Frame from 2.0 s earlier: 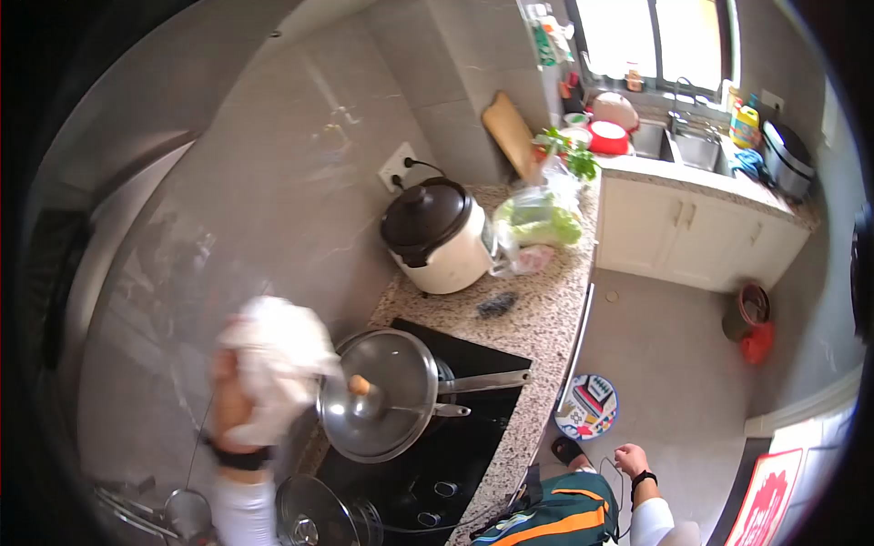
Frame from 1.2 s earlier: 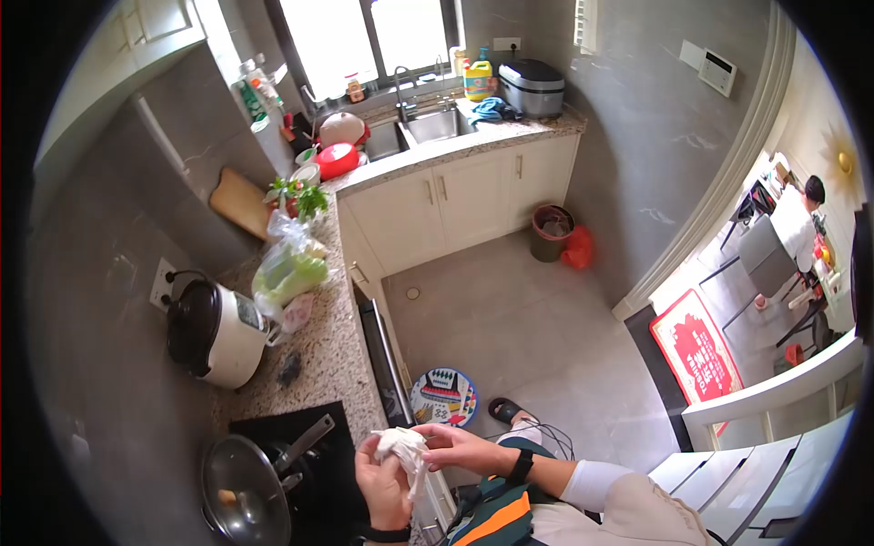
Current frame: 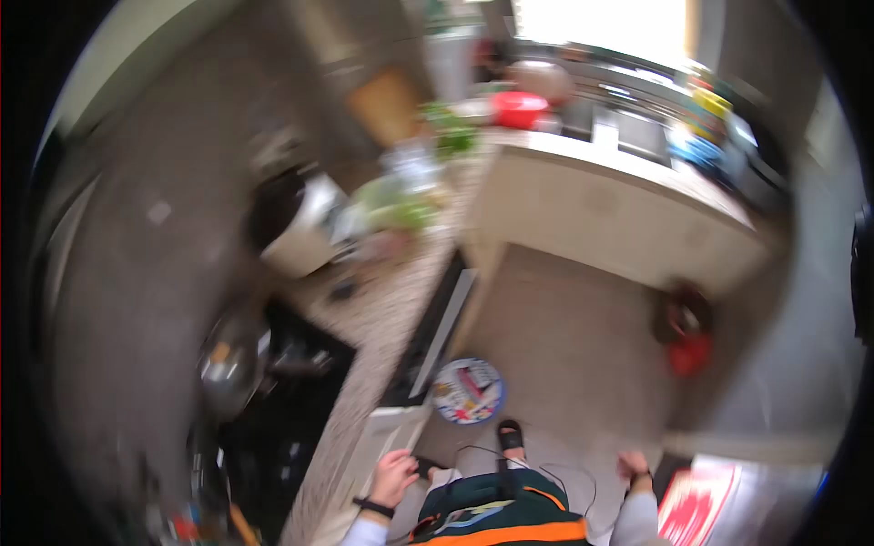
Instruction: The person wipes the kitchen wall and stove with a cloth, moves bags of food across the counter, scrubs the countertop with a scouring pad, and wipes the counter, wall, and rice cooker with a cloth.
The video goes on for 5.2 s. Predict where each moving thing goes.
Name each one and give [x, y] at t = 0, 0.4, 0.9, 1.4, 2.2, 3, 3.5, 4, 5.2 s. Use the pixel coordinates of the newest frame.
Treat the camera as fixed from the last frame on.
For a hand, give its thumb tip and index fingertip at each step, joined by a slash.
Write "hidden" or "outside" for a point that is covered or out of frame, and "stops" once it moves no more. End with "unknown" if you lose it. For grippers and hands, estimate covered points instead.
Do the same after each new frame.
large gray and yellow cloth: hidden hidden [243, 534] [243, 534] [253, 541] outside outside outside [282, 545]
left hand: [412, 457]/[409, 449] [392, 488]/[396, 485] outside outside outside outside outside unknown
right hand: [616, 451]/[619, 459] [583, 425]/[581, 424] [491, 445]/[492, 442] [492, 473]/[493, 471] [497, 488]/[501, 486] [492, 485]/[495, 482] [496, 486]/[495, 488] [384, 500]/[378, 491] outside/[244, 541]

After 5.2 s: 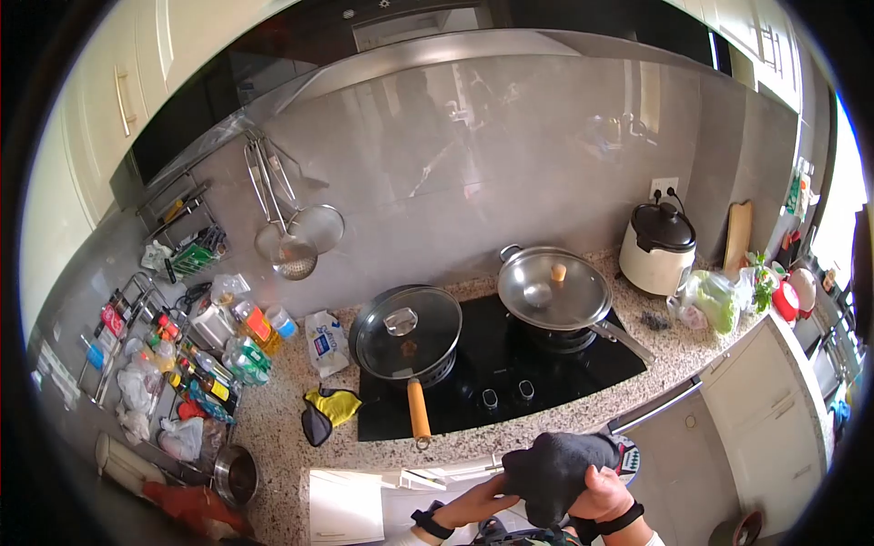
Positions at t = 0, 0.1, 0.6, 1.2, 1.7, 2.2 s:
large gray and yellow cloth: [557, 472] [557, 477] [559, 466] [536, 491] [565, 505] [636, 470]
left hand: [517, 494]/[520, 473] [517, 491]/[525, 470] [517, 460]/[520, 447] [502, 467]/[500, 457] [530, 462]/[511, 435] [444, 499]/[445, 494]
right hand: [591, 461]/[547, 443] [600, 465]/[557, 443] [599, 457]/[583, 450] [578, 500]/[587, 494] [570, 497]/[556, 491] [659, 433]/[669, 419]

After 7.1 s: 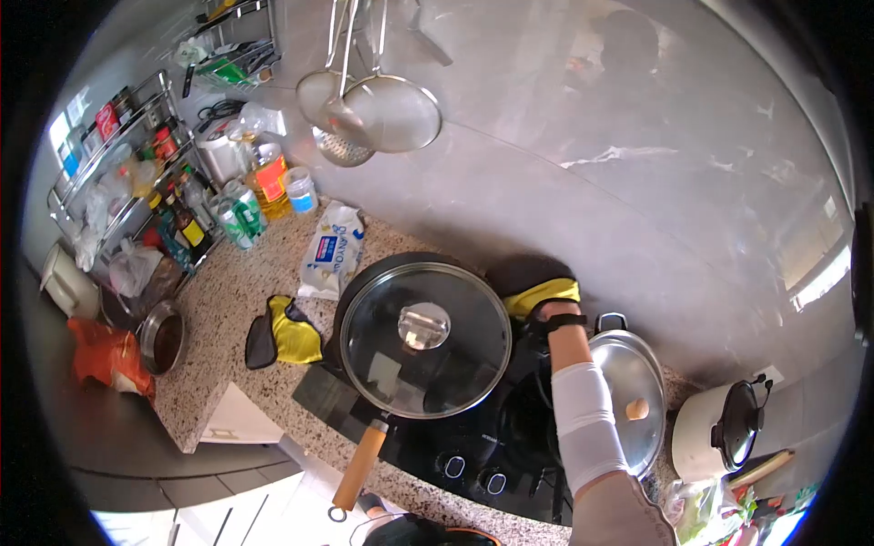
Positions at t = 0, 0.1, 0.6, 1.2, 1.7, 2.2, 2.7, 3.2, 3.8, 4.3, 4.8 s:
large gray and yellow cloth: hidden [533, 279] [616, 357] [485, 449] [531, 355] [536, 345] [501, 407] [497, 430] [517, 492] [517, 492] [516, 472]

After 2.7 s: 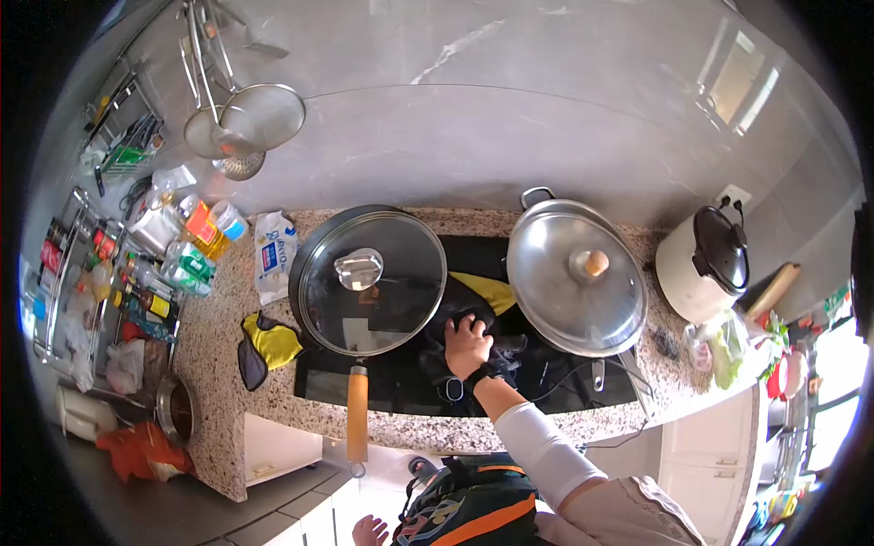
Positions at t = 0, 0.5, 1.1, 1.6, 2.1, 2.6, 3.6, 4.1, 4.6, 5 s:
large gray and yellow cloth: [471, 317] [477, 339] [494, 375] [494, 375] [487, 357] [529, 363] [492, 427] [401, 456] [451, 389] [461, 416]
left hand: [371, 521]/[370, 515] [379, 528]/[373, 516] [371, 524]/[368, 511] [364, 517]/[367, 510] [347, 504]/[351, 500] [372, 527]/[369, 518] [366, 535]/[363, 526] [363, 534]/[366, 532] [380, 539]/[374, 530] [381, 538]/[375, 530]
right hand: [454, 336]/[452, 317] [462, 357]/[461, 353] [573, 391]/[572, 368] [732, 437]/[746, 410] [454, 392]/[454, 363] [510, 359]/[522, 354] [445, 446]/[459, 417] [411, 435]/[392, 412] [436, 402]/[427, 380] [480, 418]/[475, 412]

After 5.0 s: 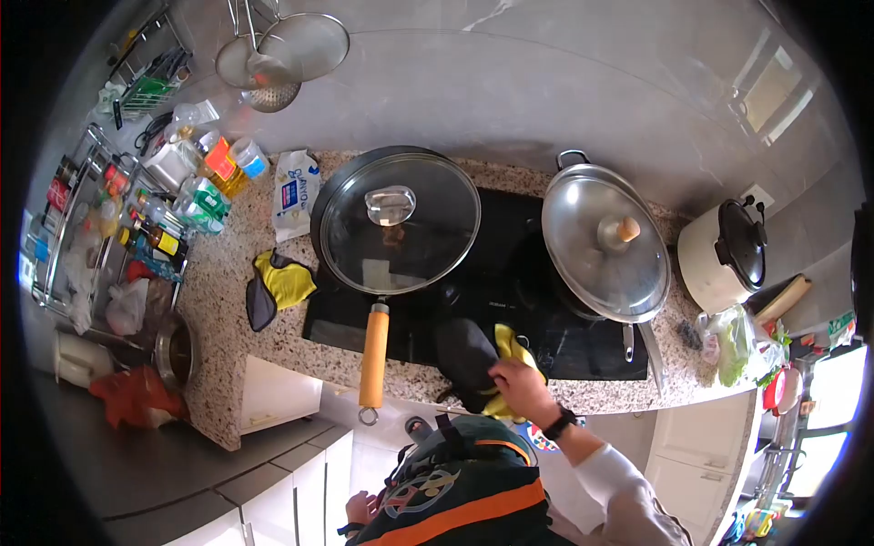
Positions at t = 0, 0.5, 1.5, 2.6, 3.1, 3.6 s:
large gray and yellow cloth: [485, 366] [539, 358] [529, 342] [347, 345] [315, 378] [382, 402]
left hand: [375, 497]/[370, 488] [360, 477]/[361, 475] [354, 473]/[358, 472] [390, 522]/[392, 519] [409, 540]/[408, 539] [365, 489]/[364, 484]
right hand: [498, 374]/[493, 367] [561, 358]/[562, 340] [545, 374]/[549, 346] [360, 354]/[361, 351] [354, 391]/[340, 378] [427, 408]/[417, 398]

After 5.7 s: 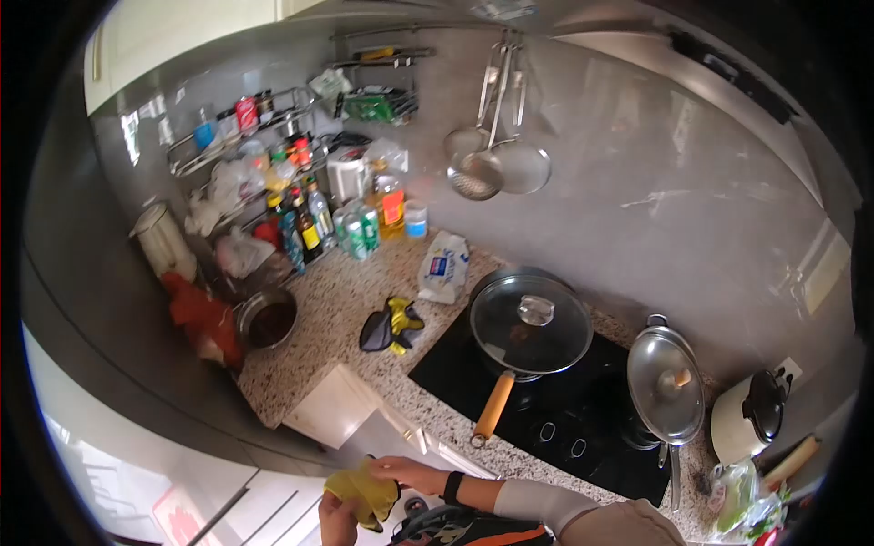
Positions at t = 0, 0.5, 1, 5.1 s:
large gray and yellow cloth: [361, 494] [388, 486] [416, 476] [525, 245]

